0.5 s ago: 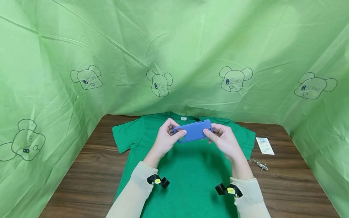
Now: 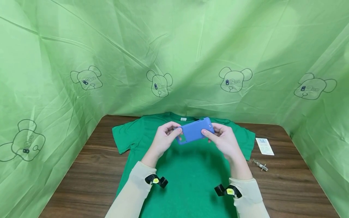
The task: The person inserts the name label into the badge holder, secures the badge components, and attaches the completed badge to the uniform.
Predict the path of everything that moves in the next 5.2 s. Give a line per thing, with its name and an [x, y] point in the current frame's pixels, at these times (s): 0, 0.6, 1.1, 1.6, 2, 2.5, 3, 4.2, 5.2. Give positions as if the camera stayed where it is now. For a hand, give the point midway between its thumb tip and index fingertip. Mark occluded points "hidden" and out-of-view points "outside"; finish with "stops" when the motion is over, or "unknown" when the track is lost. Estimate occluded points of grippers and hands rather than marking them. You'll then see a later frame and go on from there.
solid blue badge back plate: [197, 130] [200, 129] [202, 129] [206, 127] [207, 125] [210, 124] [211, 124] [220, 129] [270, 137]
right hand: [202, 129] [205, 128] [207, 126] [212, 124] [217, 120] [220, 121] [220, 119] [226, 118] [276, 126]

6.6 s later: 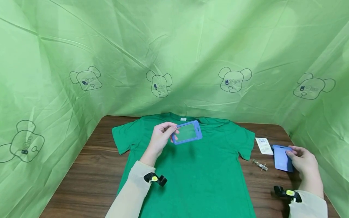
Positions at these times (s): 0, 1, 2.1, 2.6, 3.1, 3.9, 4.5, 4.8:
solid blue badge back plate: [282, 158] [282, 168] stops
right hand: [292, 149] [283, 145] [264, 147] [261, 147] [263, 143] [264, 145] [263, 144] [262, 140]

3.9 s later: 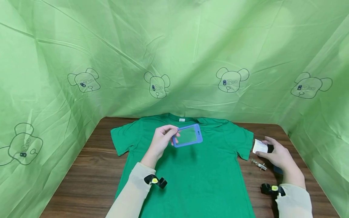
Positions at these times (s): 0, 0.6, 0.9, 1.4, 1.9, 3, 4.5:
white printed ID name card: [261, 147] [263, 144] [262, 141] [257, 137] [252, 135] [242, 130] [212, 129]
right hand: [262, 145] [261, 143] [261, 140] [256, 134] [251, 132] [248, 126] [218, 125]

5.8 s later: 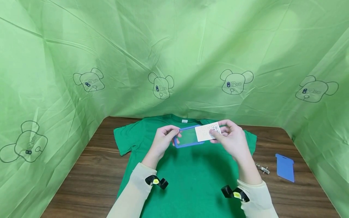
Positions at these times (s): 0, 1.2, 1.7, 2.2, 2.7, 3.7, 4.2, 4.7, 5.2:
white printed ID name card: [208, 132] [203, 133] [199, 134] [198, 135] [197, 135] [194, 136] [194, 136] [192, 136] [191, 136]
right hand: [212, 129] [207, 131] [204, 134] [203, 133] [200, 133] [198, 135] stops

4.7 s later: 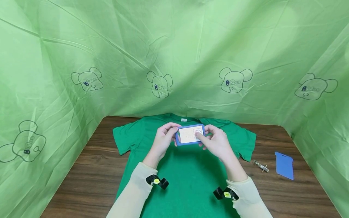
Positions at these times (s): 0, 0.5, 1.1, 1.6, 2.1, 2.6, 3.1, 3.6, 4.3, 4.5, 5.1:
right hand: [198, 135] [197, 135] [197, 135] [198, 135] [198, 136] [199, 135] [200, 136] [199, 135] [204, 133] [206, 133] [214, 131]

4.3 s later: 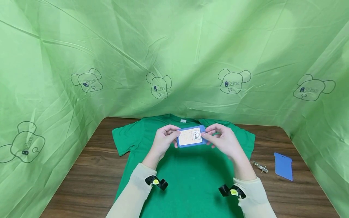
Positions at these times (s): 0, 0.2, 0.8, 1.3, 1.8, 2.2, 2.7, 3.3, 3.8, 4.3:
solid blue badge back plate: [283, 166] [283, 166] [283, 166] [283, 166] [283, 166] [283, 166] [284, 166] [275, 159] [271, 156] [270, 156]
right hand: [203, 134] [205, 133] [213, 131] [234, 135] [269, 142] [282, 151] [285, 158] [275, 152] [270, 150] [273, 151]

